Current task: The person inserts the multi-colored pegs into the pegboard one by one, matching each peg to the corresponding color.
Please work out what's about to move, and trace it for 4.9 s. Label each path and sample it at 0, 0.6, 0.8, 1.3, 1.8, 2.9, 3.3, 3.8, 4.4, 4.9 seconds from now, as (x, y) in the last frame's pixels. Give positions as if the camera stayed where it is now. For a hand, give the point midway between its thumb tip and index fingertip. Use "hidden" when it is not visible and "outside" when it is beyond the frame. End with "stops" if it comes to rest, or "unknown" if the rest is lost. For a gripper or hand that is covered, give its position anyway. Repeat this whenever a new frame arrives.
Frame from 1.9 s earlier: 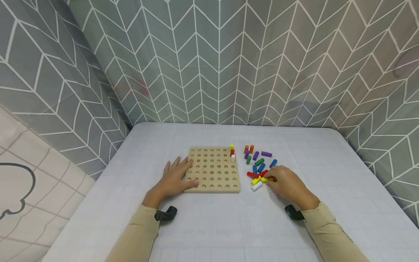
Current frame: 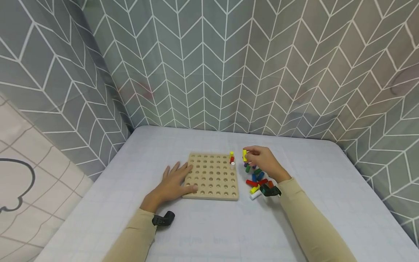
yellow peg: (245, 155) (240, 150) (239, 148) (234, 144) (231, 145) (224, 154) stops
right hand: (244, 153) (239, 148) (238, 146) (233, 142) (229, 143) (223, 153) (223, 154) (223, 153) (226, 146) (236, 159)

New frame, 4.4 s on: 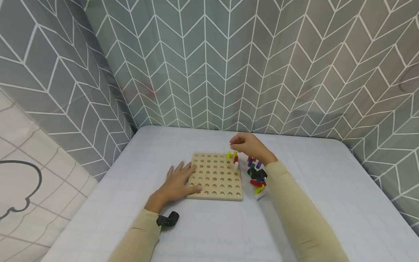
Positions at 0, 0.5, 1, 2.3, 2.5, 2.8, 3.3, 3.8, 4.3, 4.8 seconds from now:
white peg: (260, 195) (260, 195) (260, 195) (260, 195) (259, 195) (258, 196) (257, 190) (252, 175) (249, 171) (244, 165)
right hand: (229, 145) (239, 158) (251, 174) (261, 195) (260, 197) (260, 198) (258, 193) (251, 176) (247, 168) (243, 163)

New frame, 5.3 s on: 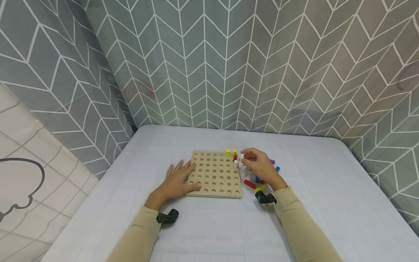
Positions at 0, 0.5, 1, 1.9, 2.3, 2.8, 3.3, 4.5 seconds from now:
white peg: (242, 159) (240, 155) (235, 155) (231, 160) (230, 162) stops
right hand: (240, 157) (240, 152) (235, 153) (230, 158) (229, 160) (228, 161) (231, 161) (245, 181)

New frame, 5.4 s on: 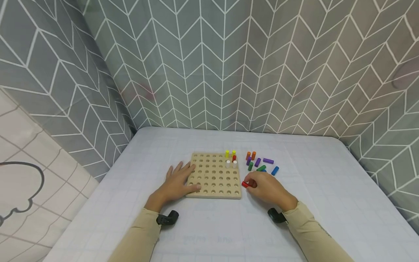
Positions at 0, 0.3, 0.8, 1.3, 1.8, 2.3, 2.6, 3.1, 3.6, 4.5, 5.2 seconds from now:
red peg: (246, 185) (246, 183) (246, 179) (247, 178) (246, 172) (242, 163) (240, 160) (238, 154) (235, 150) (231, 151) (229, 153)
right hand: (245, 189) (246, 186) (245, 181) (246, 178) (244, 171) (241, 161) (239, 158) (238, 151) (234, 148) (229, 148) (228, 151)

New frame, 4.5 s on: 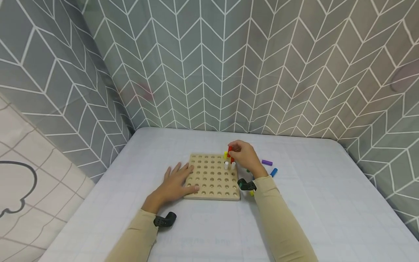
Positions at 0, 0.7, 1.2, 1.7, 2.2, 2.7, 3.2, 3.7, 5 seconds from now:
right hand: (228, 149) (226, 152) (224, 156) (224, 157) (224, 158) (224, 158) (236, 152) (248, 162) (260, 185)

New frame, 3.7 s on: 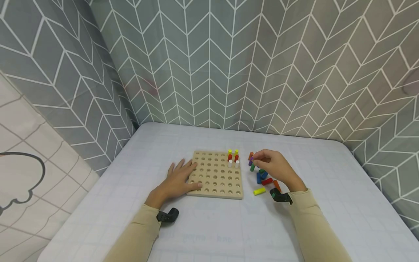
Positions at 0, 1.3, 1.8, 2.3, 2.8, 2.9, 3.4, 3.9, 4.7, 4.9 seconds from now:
yellow peg: (259, 191) (259, 191) (257, 192) (258, 190) (256, 187) (255, 185) (254, 176) (253, 172) (247, 162) (245, 160)
right hand: (253, 161) (264, 185) (259, 192) (256, 193) (255, 189) (255, 187) (253, 176) (250, 169) (246, 160) (243, 157)

